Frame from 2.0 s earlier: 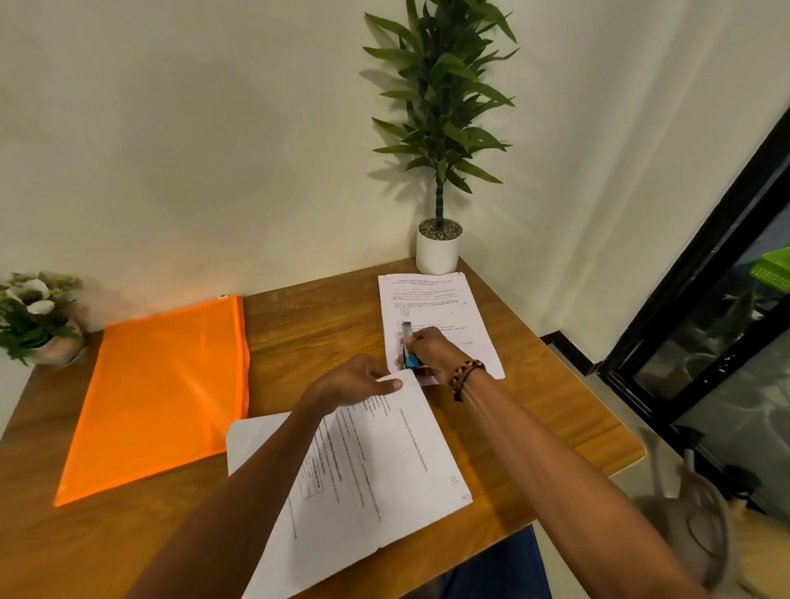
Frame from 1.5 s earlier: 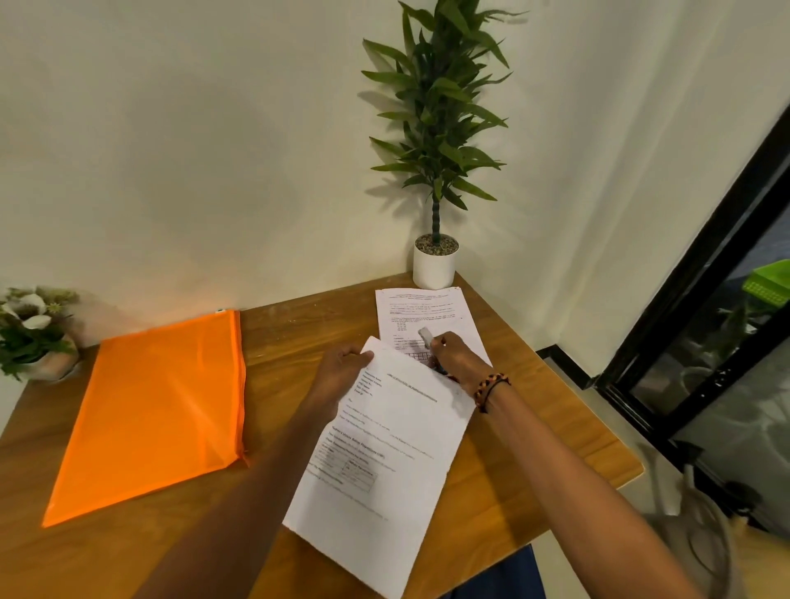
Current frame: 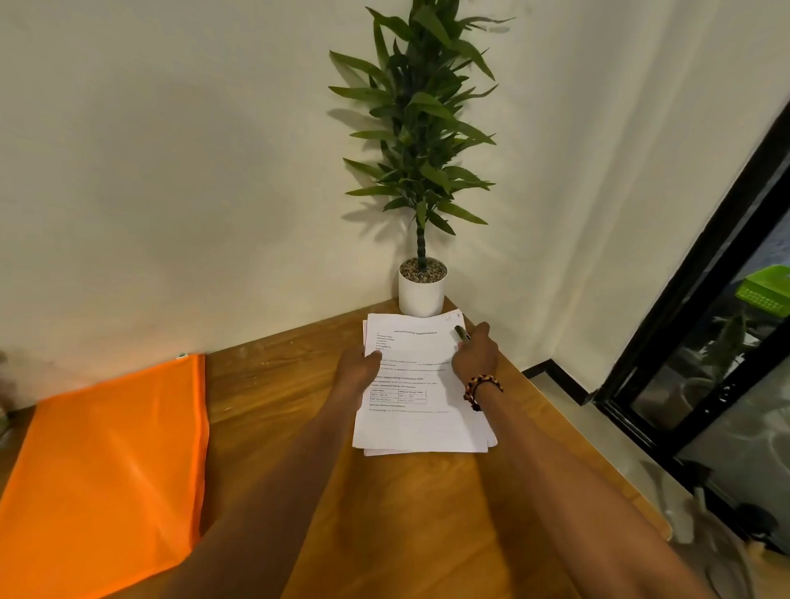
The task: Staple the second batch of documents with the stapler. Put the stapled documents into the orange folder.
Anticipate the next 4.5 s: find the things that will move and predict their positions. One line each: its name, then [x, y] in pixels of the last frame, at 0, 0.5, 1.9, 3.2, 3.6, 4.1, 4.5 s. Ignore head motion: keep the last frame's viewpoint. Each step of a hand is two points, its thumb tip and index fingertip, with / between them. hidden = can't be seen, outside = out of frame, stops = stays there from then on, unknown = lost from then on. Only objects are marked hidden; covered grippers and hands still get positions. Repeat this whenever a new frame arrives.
blue and silver stapler: [463, 336] [463, 336] [360, 403] [377, 420] stops
white document set with small table: [417, 383] [417, 391] [324, 457] [328, 450] stops
white document set with grid diagram: [417, 390] [417, 399] [325, 464] [315, 554] stops
left hand: [377, 354]/[381, 350] [376, 365]/[380, 358] [278, 429]/[273, 420] [183, 493]/[162, 454] [187, 506]/[172, 458] [201, 516]/[178, 464] [207, 526]/[183, 476]
right hand: [467, 349]/[473, 341] [465, 349]/[473, 342] [371, 404]/[375, 393] [189, 552]/[208, 534] [204, 502]/[211, 509] [194, 455]/[209, 455] [189, 430]/[205, 434]

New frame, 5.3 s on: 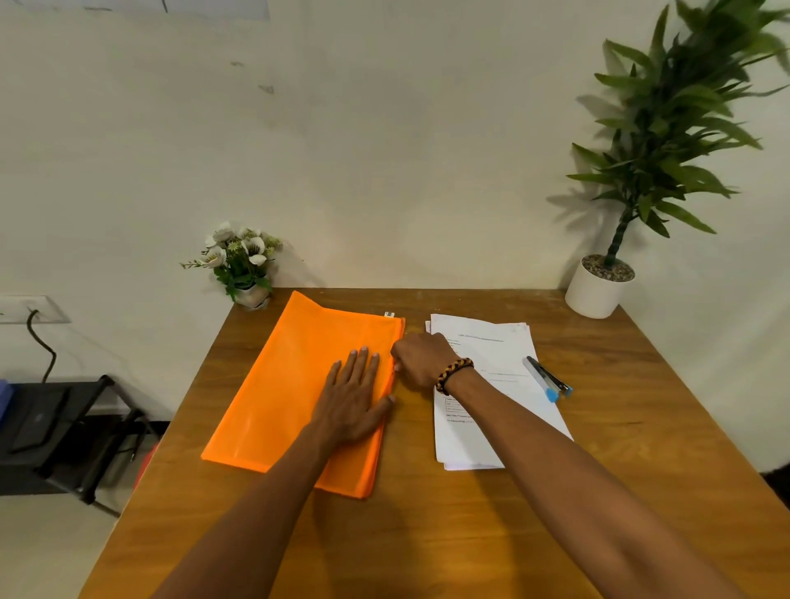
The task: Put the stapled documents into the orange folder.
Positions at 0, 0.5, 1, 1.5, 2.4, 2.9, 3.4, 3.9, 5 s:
blue and silver stapler: [548, 379] [548, 379] [548, 379] [548, 379] [549, 369] [547, 373] [572, 376] [597, 388] [597, 388]
white document set with small table: [496, 388] [496, 388] [496, 388] [496, 388] [504, 383] [501, 389] [508, 382] [504, 374] [464, 369]
left hand: [396, 394]/[376, 351] [385, 392]/[375, 395] [370, 383]/[366, 393] [376, 386]/[371, 393] [473, 365]/[449, 343] [463, 360]/[448, 367] [470, 355]/[461, 353] [464, 348]/[457, 335] [400, 377]/[377, 361]
right hand: [394, 360]/[403, 362] [403, 344]/[409, 349] [410, 310]/[414, 315] [424, 331]/[430, 315] [559, 395]/[550, 368] [554, 391]/[548, 371] [575, 395]/[577, 378] [554, 363]/[564, 360] [494, 354]/[497, 335]

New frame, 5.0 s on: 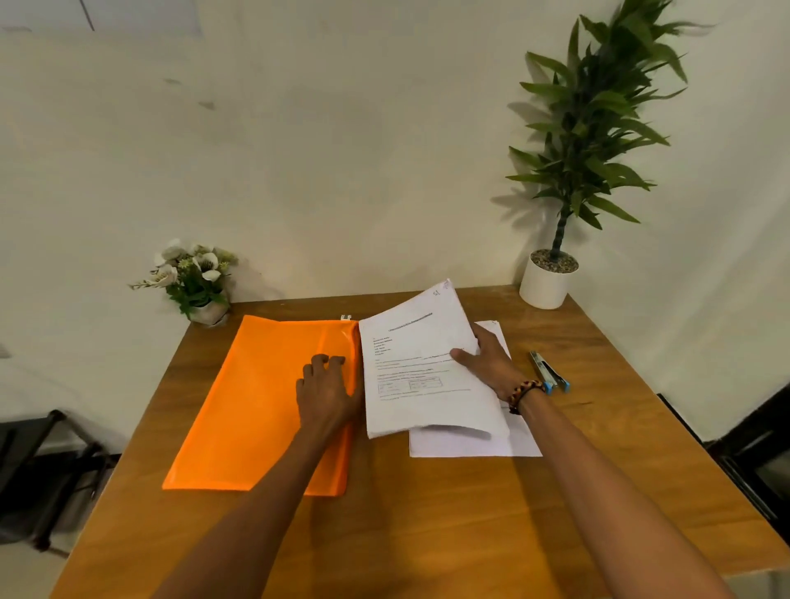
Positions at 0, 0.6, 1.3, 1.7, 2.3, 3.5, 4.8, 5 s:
white document set with small table: [422, 367] [430, 383] [407, 377] [412, 388] [393, 371] [394, 375] [329, 394] [309, 402]
orange zip folder: [276, 398] [275, 397] [288, 393] [286, 393] [283, 392] [297, 395] [321, 394] [319, 399]
left hand: [363, 381]/[339, 367] [341, 365]/[338, 378] [360, 350]/[356, 356] [347, 347]/[347, 351] [346, 343]/[344, 348] [360, 345]/[359, 349] [261, 382]/[257, 365] [256, 380]/[253, 365]
right hand: [450, 350]/[453, 332] [450, 365]/[448, 342] [424, 355]/[425, 335] [420, 352]/[423, 333] [419, 356]/[421, 339] [410, 359]/[418, 342] [370, 376]/[359, 361] [348, 382]/[347, 365]

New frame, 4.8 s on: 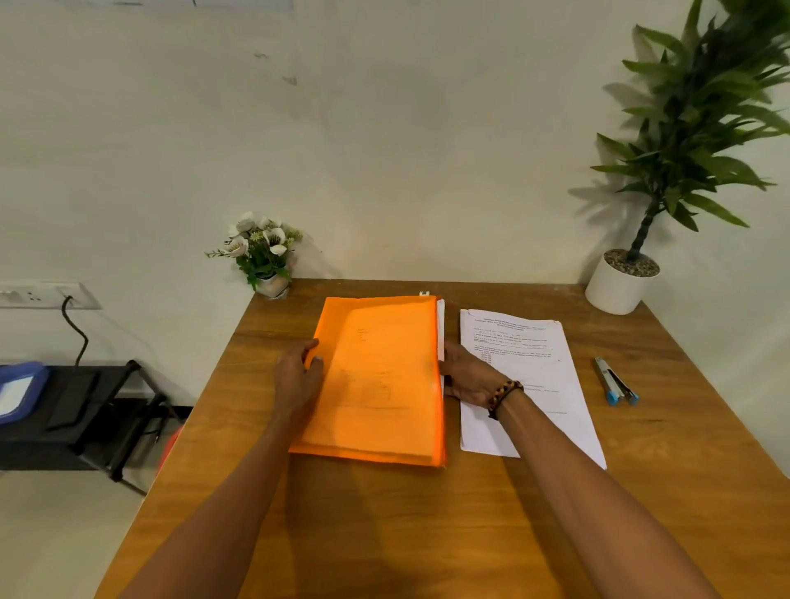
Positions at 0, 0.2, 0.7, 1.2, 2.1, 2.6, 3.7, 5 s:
white document set with small table: [383, 377] [364, 382] [363, 381] hidden hidden hidden hidden hidden
white document set with grid diagram: [527, 382] [527, 382] [527, 382] [525, 383] [508, 390] [493, 388] [506, 382] [501, 388]
left hand: [318, 357]/[314, 340] [314, 354]/[311, 340] [326, 364]/[322, 347] [364, 365]/[363, 349] [471, 355]/[470, 352] [466, 354]/[465, 348] [450, 350]/[412, 331] [418, 336]/[410, 338]
right hand: [425, 363]/[414, 347] [404, 367]/[402, 350] [400, 348]/[404, 338] [455, 355]/[455, 357] [537, 365]/[558, 368] [535, 370]/[540, 353] [551, 375]/[547, 368] [549, 374]/[544, 370]

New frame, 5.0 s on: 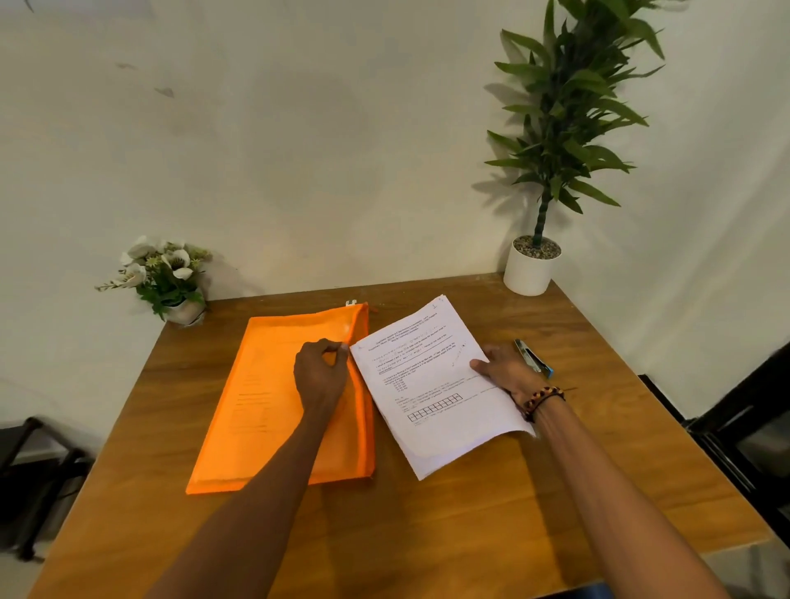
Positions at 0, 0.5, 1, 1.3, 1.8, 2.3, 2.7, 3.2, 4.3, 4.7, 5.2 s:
white document set with grid diagram: [431, 383] [411, 379] [394, 380] [373, 383] [374, 396] [364, 399] [365, 411] hidden hidden hidden hidden
orange zip folder: [291, 395] [283, 401] [273, 404] [276, 399] [278, 402] [283, 408] [293, 406] [291, 405] [305, 400] stops
left hand: [343, 344]/[337, 347] [342, 345]/[333, 340] [229, 375]/[221, 369] [237, 380]/[226, 371] [241, 383]/[227, 371] [240, 384]/[231, 374] [251, 387]/[239, 376] [254, 387]/[239, 377] [336, 344]/[332, 316] [350, 334]/[345, 313] [347, 323]/[351, 310]
right hand: [471, 362]/[468, 359] [441, 359]/[438, 357] [421, 360]/[418, 360] [394, 349]/[389, 350] [392, 354]/[383, 354] [375, 354]/[369, 362] [361, 357]/[360, 359] [374, 380]/[354, 385] [352, 372]/[369, 335] [364, 323]/[368, 313] [358, 312]/[361, 314]

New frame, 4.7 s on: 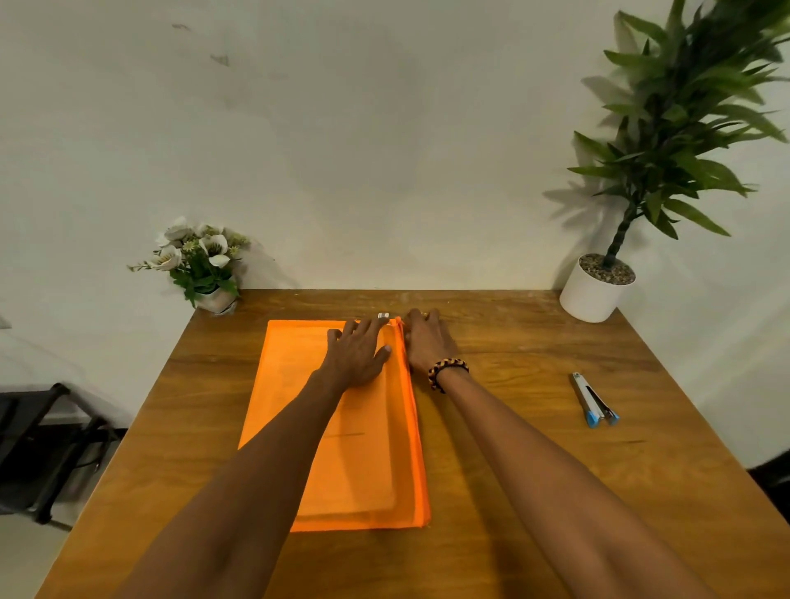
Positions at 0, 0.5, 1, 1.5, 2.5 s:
left hand: [389, 345]/[385, 321] [387, 332]/[392, 318] [394, 344]/[390, 316] [400, 372]/[398, 343] [399, 408]/[395, 387]
right hand: [406, 335]/[411, 324] [401, 323]/[404, 325] [424, 375]/[421, 385] [420, 422]/[416, 420] [418, 499]/[415, 483]

